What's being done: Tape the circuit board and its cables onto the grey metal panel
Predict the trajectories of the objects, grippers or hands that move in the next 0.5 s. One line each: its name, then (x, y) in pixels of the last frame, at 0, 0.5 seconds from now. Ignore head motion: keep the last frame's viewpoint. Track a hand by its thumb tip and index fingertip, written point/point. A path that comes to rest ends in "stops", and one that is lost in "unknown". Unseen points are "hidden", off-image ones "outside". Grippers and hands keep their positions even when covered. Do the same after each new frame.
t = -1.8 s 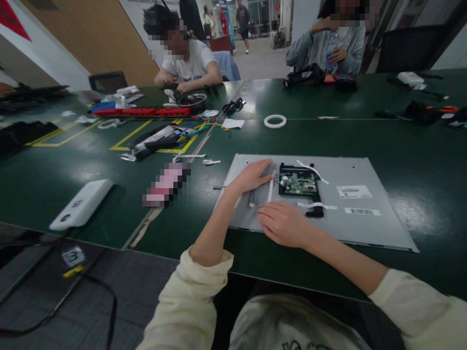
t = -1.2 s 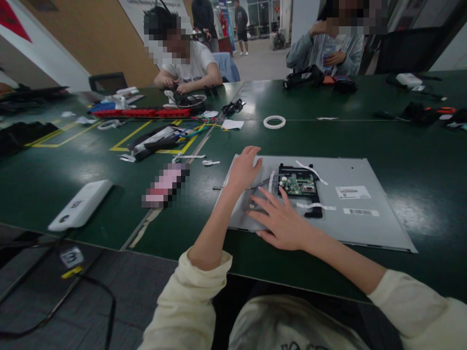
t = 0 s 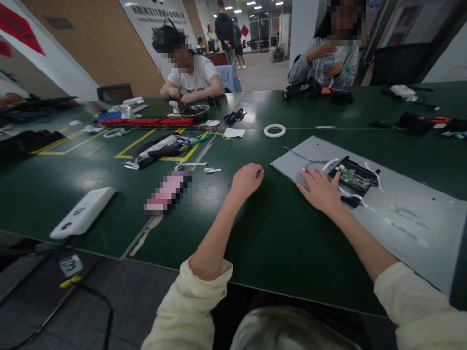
grey metal panel: (369, 197) (402, 199)
circuit board in black bracket with cables: (354, 179) (395, 185)
white tape strip: (330, 164) (369, 166)
white tape strip: (374, 174) (427, 189)
white tape strip: (359, 199) (396, 210)
right hand: (300, 184)/(301, 173) (335, 172)/(338, 165)

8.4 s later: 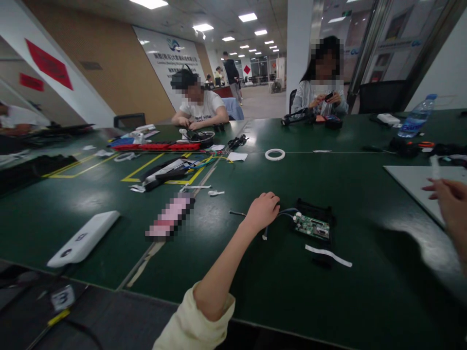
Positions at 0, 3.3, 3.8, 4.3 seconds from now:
white tape strip: (435, 167) (268, 211) stops

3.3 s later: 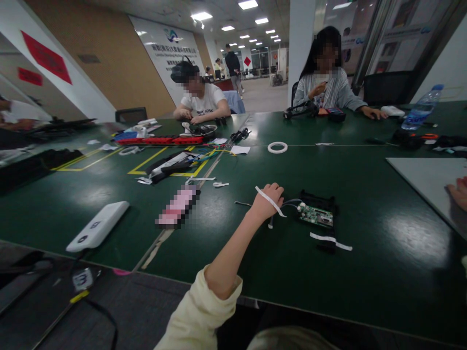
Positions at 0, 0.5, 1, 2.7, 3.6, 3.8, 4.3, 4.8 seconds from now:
grey metal panel: (438, 185) (438, 185) (438, 185) hidden (456, 199) (447, 201) (424, 205) (383, 208)
circuit board in black bracket with cables: (317, 215) (317, 215) (317, 215) (317, 215) (316, 211) (316, 205) (310, 199) (311, 199)
white tape strip: (271, 200) (271, 201) (272, 201) (282, 209) (280, 204) (278, 202) (272, 199) (271, 199)
white tape strip: hidden hidden (302, 178) (293, 202) (290, 196) (287, 191) (280, 187) (280, 188)
white tape strip: (331, 240) (331, 240) (331, 240) (331, 240) (332, 234) (334, 229) (330, 221) (331, 223)
left hand: (282, 198)/(282, 194) (283, 199)/(282, 195) (284, 199)/(285, 195) (308, 229)/(311, 190) (308, 224)/(310, 189) (307, 220)/(309, 185) (304, 215)/(302, 182) (304, 215)/(300, 182)

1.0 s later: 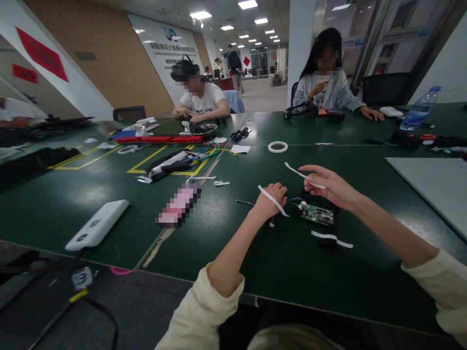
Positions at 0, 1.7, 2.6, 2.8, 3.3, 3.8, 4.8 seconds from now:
grey metal panel: (438, 187) hidden (453, 197) (444, 199) (423, 203) (383, 206) (325, 211)
circuit board in black bracket with cables: (317, 214) (317, 214) (317, 209) (317, 203) (312, 197) (312, 197) (309, 191)
white tape strip: (273, 199) (284, 207) (282, 202) (279, 200) (274, 197) stops
white tape strip: (304, 176) (294, 200) (292, 194) (288, 189) (281, 185) (282, 186) (278, 183)
white tape strip: (332, 238) (332, 238) (333, 232) (336, 227) (331, 219) (332, 220) (330, 209)
left hand: (285, 197)/(286, 194) (309, 226)/(312, 188) (310, 221)/(312, 187) (309, 218)/(310, 184) (305, 212)/(303, 180) (306, 212)/(302, 181) (303, 205)/(295, 181)

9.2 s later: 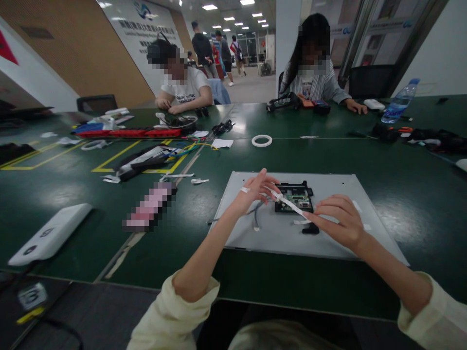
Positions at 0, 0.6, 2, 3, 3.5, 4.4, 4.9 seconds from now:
white tape strip: (245, 190) (246, 190) (282, 173) (286, 178) (286, 178) (284, 166) (285, 200)
white tape strip: (290, 204) (292, 200) (312, 188) stops
left hand: (271, 173)/(280, 184) (279, 188)/(275, 191) (296, 174)/(299, 172) (297, 177)/(299, 175) (297, 178)/(299, 173) (298, 171)/(297, 171) (309, 202)/(311, 204)
right hand: (313, 217)/(308, 218) (316, 216)/(309, 214) (322, 193)/(319, 191) (319, 195)/(316, 195) (318, 196)/(315, 197) (331, 197)/(331, 201) (322, 214)/(322, 217)

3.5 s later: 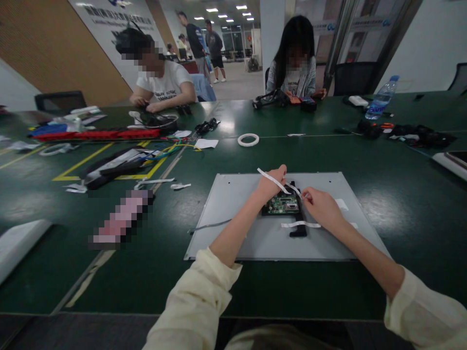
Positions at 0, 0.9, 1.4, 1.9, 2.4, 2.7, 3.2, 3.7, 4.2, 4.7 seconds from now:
white tape strip: (274, 181) (270, 169) (271, 206) (269, 210) (270, 219) (271, 218) (271, 220) (275, 225) (277, 228) (278, 230)
white tape strip: (301, 224) (301, 224) (301, 224) (299, 225) (307, 217) (306, 217) (303, 213) (304, 220) stops
left hand: (284, 180)/(286, 175) (284, 174)/(284, 173) (296, 207)/(298, 209) (294, 212)/(298, 214) (305, 213)/(305, 215) (300, 217)/(299, 222) (298, 215)/(295, 219) (297, 218)/(292, 223) (295, 222)/(291, 226) (294, 222)/(290, 224)
right hand: (305, 198)/(303, 199) (318, 199)/(319, 202) (309, 218)/(310, 220) (308, 226)/(309, 225) (308, 220)/(307, 220) (306, 219)/(304, 218) (308, 216)/(308, 219) (309, 218)/(309, 224) (311, 221)/(310, 218) (308, 223)/(311, 220)

